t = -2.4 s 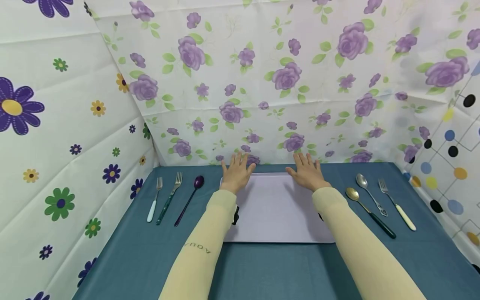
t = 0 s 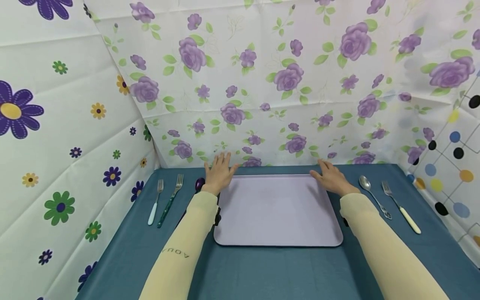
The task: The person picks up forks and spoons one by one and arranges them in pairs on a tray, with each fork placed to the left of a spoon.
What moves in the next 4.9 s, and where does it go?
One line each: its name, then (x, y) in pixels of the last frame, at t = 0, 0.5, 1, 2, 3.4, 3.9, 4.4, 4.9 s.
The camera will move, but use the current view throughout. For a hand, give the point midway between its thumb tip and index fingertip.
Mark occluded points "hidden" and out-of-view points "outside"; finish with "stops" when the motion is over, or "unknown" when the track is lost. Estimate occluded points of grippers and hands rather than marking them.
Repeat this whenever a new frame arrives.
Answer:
right hand: (310, 165) (312, 167) (316, 173) (319, 181) (319, 187) stops

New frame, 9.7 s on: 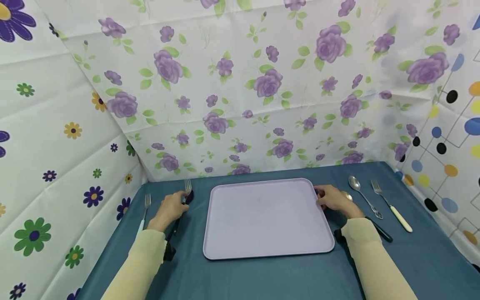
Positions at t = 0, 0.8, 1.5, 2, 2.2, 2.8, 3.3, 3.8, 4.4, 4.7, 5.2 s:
green-handled fork: (181, 206) (189, 207) (195, 206) (199, 205) (202, 205) (205, 208) (209, 211) (214, 216) (216, 219) stops
left hand: (186, 198) (193, 199) (199, 198) (203, 198) (205, 198) (209, 200) (212, 203) (216, 208) (219, 208) (220, 211) (218, 215)

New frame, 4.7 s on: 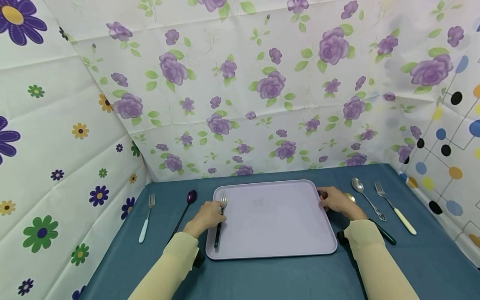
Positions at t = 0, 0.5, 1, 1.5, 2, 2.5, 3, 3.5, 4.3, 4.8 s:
left hand: (223, 211) (221, 215) (222, 216) (224, 212) (221, 205) (214, 202) (204, 199) (197, 198) (187, 202) (188, 204)

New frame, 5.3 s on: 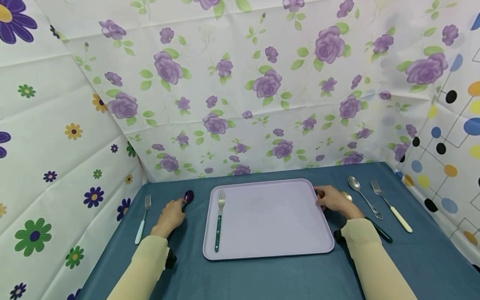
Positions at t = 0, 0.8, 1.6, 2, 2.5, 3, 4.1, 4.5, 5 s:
purple spoon: (180, 216) (181, 217) (184, 215) (187, 213) (192, 211) (196, 210) (203, 211) (207, 211) (211, 211)
left hand: (183, 206) (184, 207) (187, 205) (191, 203) (196, 200) (199, 200) (207, 201) (210, 202) (215, 202)

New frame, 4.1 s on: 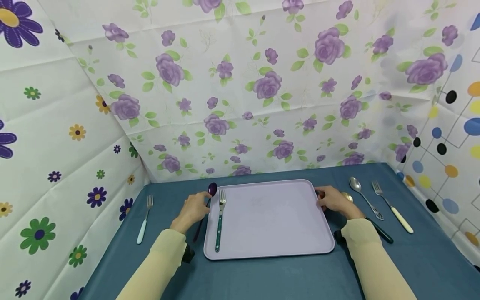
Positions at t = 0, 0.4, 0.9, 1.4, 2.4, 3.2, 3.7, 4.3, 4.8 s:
purple spoon: (204, 211) (208, 211) (212, 211) (217, 213) (225, 216) (228, 219) stops
left hand: (208, 201) (211, 202) (216, 202) (220, 203) (226, 205) (230, 207) stops

